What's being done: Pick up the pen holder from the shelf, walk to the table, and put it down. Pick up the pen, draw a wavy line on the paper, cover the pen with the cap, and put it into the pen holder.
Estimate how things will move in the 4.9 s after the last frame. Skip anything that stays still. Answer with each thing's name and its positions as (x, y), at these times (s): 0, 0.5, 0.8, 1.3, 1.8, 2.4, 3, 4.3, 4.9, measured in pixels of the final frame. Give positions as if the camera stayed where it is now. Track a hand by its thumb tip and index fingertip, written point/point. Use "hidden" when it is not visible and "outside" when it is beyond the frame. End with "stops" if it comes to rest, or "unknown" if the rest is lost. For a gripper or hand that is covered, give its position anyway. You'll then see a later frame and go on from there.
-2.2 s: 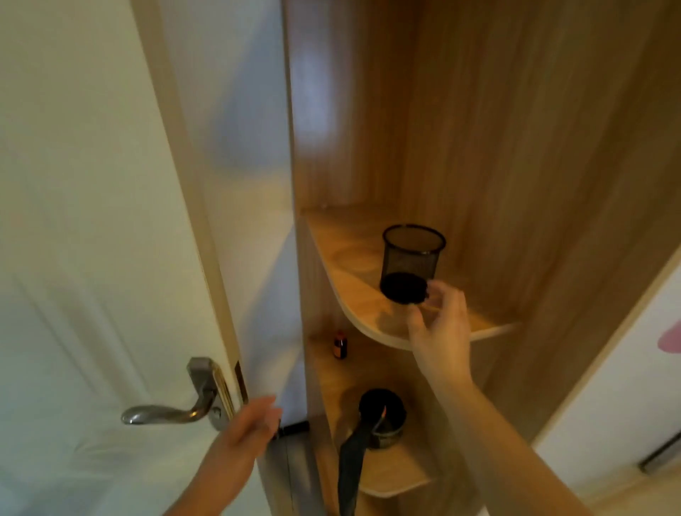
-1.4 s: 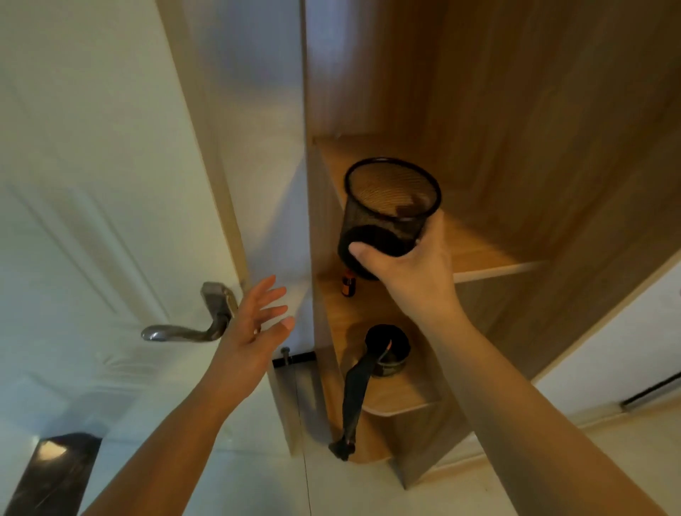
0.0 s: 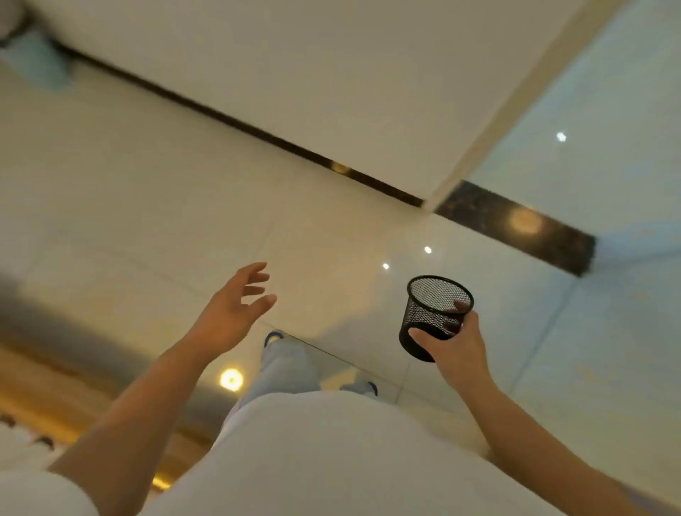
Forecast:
black mesh pen holder: (434, 317) (145, 193) (7, 127) outside outside outside outside outside outside
left hand: (275, 293)/(270, 262) outside outside outside outside outside outside outside outside
right hand: (410, 330)/(446, 304) (134, 215)/(162, 183) (1, 146)/(26, 119) outside outside outside outside outside outside

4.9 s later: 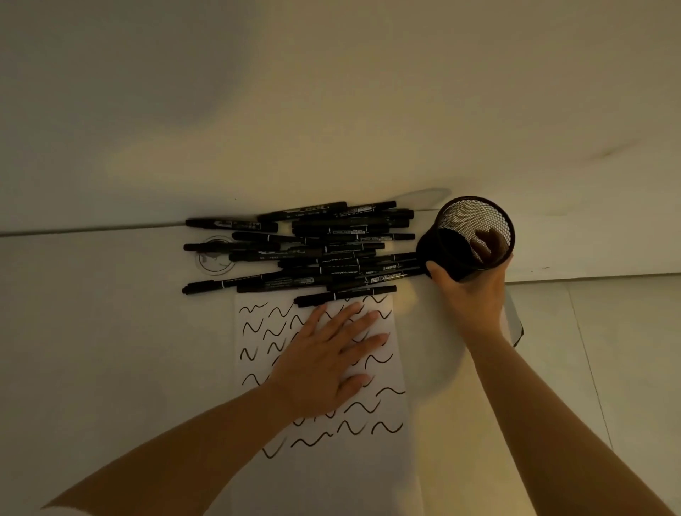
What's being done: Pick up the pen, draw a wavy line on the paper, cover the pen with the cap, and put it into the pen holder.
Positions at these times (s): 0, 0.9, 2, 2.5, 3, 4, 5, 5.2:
black mesh pen holder: (466, 239) (454, 255) stops
black marker pen: hidden hidden (338, 275) (293, 395) (342, 515) (285, 486) (316, 494) (315, 496)
black marker cap: hidden hidden hidden (247, 391) (278, 507) (230, 441) (237, 455) (239, 458)
left hand: (367, 369)/(380, 327) (281, 397)/(290, 354) (265, 400)/(272, 355) (236, 397)/(220, 364) outside/(297, 491) (235, 433)/(245, 453) (247, 451)/(248, 467) (249, 458)/(252, 465)
right hand: (427, 262)/(483, 232) (423, 376)/(431, 354) (292, 273)/(295, 248) (306, 392)/(299, 400) (349, 488)/(345, 515) (256, 477)/(259, 492) (296, 467)/(293, 496) (307, 477)/(290, 490)

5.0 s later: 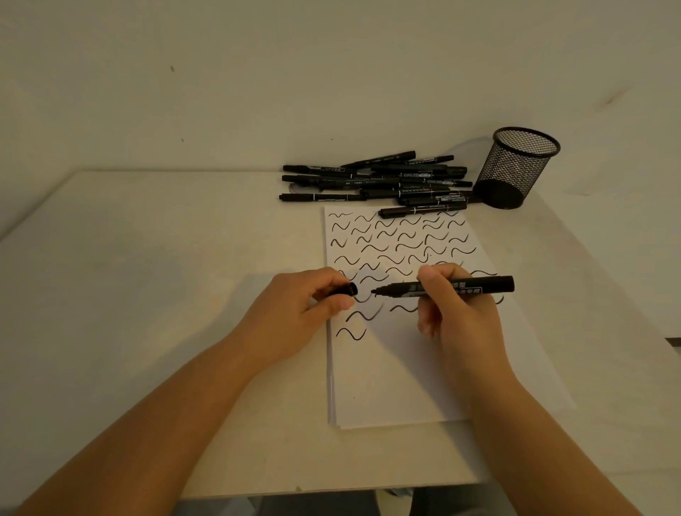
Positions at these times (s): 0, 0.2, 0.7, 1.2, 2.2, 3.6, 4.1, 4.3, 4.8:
black marker pen: (443, 286) (443, 287) (423, 309) (437, 309) (389, 277) (528, 138) (523, 151) stops
black marker pen: hidden hidden hidden hidden hidden (357, 180) (366, 165) (386, 169) (437, 267)
black marker cap: (344, 289) (345, 292) (351, 310) (366, 315) (331, 273) hidden hidden hidden hidden
left hand: (350, 296)/(358, 295) (352, 301)/(361, 295) (375, 312)/(371, 309) (384, 313)/(378, 321) (351, 274)/(364, 280) (348, 186)/(345, 178) (350, 168)/(345, 166) (372, 180)/(367, 173) (395, 285)/(397, 271)
right hand: (418, 266)/(419, 288) (433, 267)/(415, 283) (411, 284)/(406, 311) (420, 290)/(413, 315) (433, 247)/(431, 267) (523, 132)/(540, 126) (536, 121)/(547, 98) (452, 171)/(451, 169) (448, 248)/(428, 260)

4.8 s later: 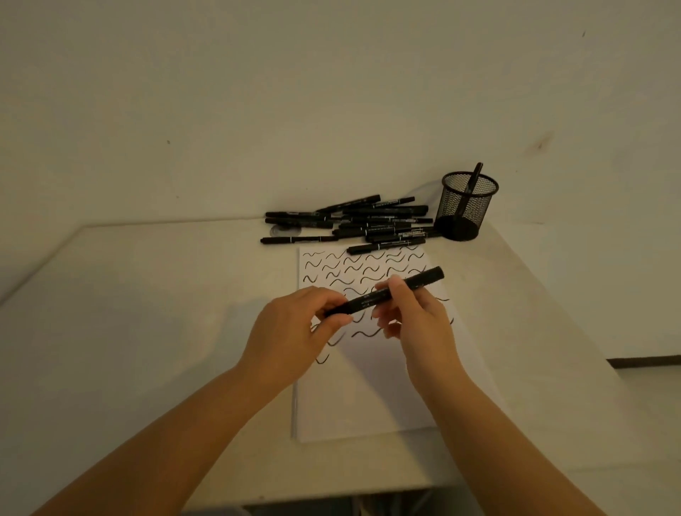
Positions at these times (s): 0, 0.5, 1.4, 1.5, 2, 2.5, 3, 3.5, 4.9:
black marker pen: (383, 295) (387, 341) (383, 366) (382, 352) (386, 338) (395, 318) (378, 335) (398, 311) (398, 332)
black marker cap: (333, 313) (333, 350) hidden hidden hidden (310, 302) (322, 308) (329, 315) (347, 341)
left hand: (349, 312)/(351, 300) (339, 351)/(333, 351) (337, 392)/(334, 425) (336, 366)/(332, 397) (343, 328)/(318, 352) (308, 300)/(319, 315) (322, 307)/(334, 322) (331, 318)/(334, 321) (358, 330)/(354, 342)
right hand: (391, 278)/(375, 289) (366, 319)/(360, 345) (358, 362)/(359, 380) (355, 344)/(360, 362) (366, 322)/(364, 341) (366, 318)/(363, 317) (355, 331)/(363, 339) (381, 309)/(381, 310) (397, 317)/(378, 337)

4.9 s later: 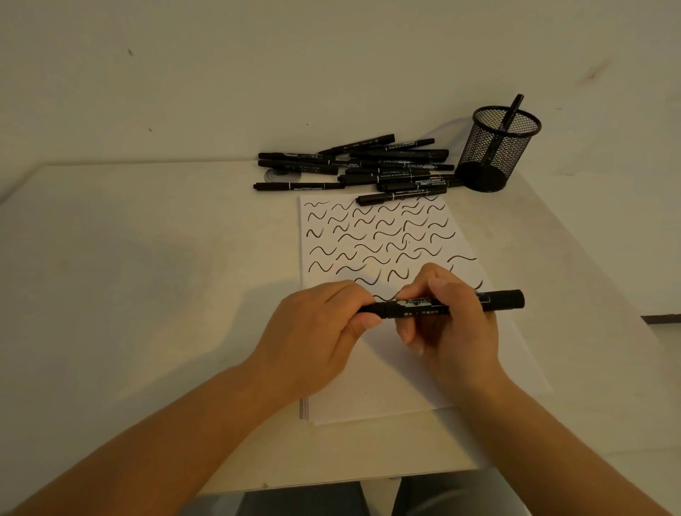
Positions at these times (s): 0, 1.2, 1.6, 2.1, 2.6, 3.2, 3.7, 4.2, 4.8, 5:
black marker pen: (436, 305) (387, 274) (386, 208) (530, 78) (509, 118) (505, 122) (506, 141) stops
black marker pen: (298, 167) (298, 167) (298, 167) (301, 164) (301, 173) (303, 150) (376, 170) (402, 256) (441, 293) (548, 272)
black marker cap: (363, 311) (325, 277) (349, 201) (484, 98) hidden hidden hidden hidden hidden hidden
black marker cap: hidden hidden hidden hidden hidden hidden hidden (341, 271) (371, 314) (302, 304)
left hand: (381, 299)/(369, 311) (345, 271)/(344, 295) (373, 190)/(355, 201) (293, 149)/(297, 143) (285, 167)/(285, 160) (284, 147)/(281, 145) (352, 183)/(354, 176) (365, 270)/(367, 254) (380, 309)/(375, 327) (301, 303)/(311, 333)
right hand: (425, 283)/(402, 307) (429, 251)/(432, 276) (381, 225)/(380, 202) (535, 64)/(561, 44) (519, 103)/(530, 91) (495, 110)/(506, 94) (405, 177)/(406, 169) (419, 241)/(397, 252) (400, 276)/(404, 313) (489, 251)/(508, 281)

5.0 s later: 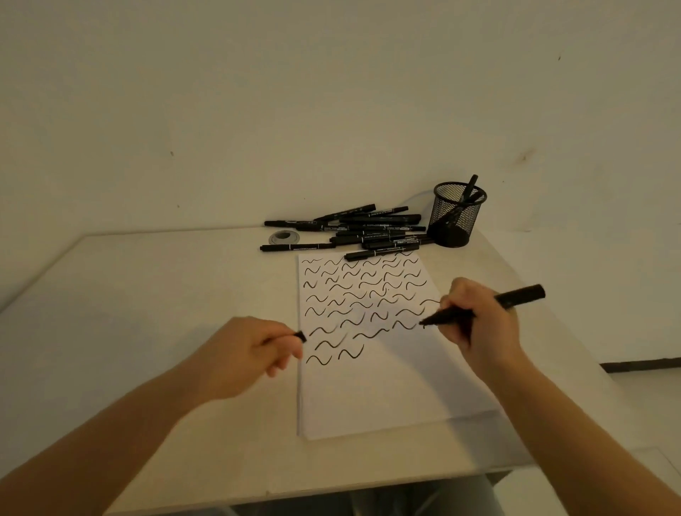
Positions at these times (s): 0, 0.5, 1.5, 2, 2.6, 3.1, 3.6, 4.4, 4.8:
black marker pen: (484, 304) (424, 309) (427, 281) (402, 287) (395, 311) (404, 315) (380, 304) (430, 187) (482, 166)
black marker cap: (299, 337) (342, 308) (338, 316) (338, 319) (342, 327) (356, 331) (332, 316) (405, 178) (459, 189)
left hand: (299, 337)/(306, 359) (345, 309)/(349, 316) (343, 319)/(346, 317) (349, 321)/(350, 320) (357, 321)/(358, 327) (360, 328)/(362, 351) (352, 311)/(359, 310) (395, 177)/(387, 176) (360, 203)/(360, 203)
right hand: (441, 291)/(451, 311) (399, 308)/(396, 318) (401, 280)/(402, 277) (392, 276)/(383, 287) (382, 295)/(375, 316) (382, 304)/(381, 326) (392, 276)/(394, 294) (420, 190)/(419, 181) (483, 160)/(492, 151)

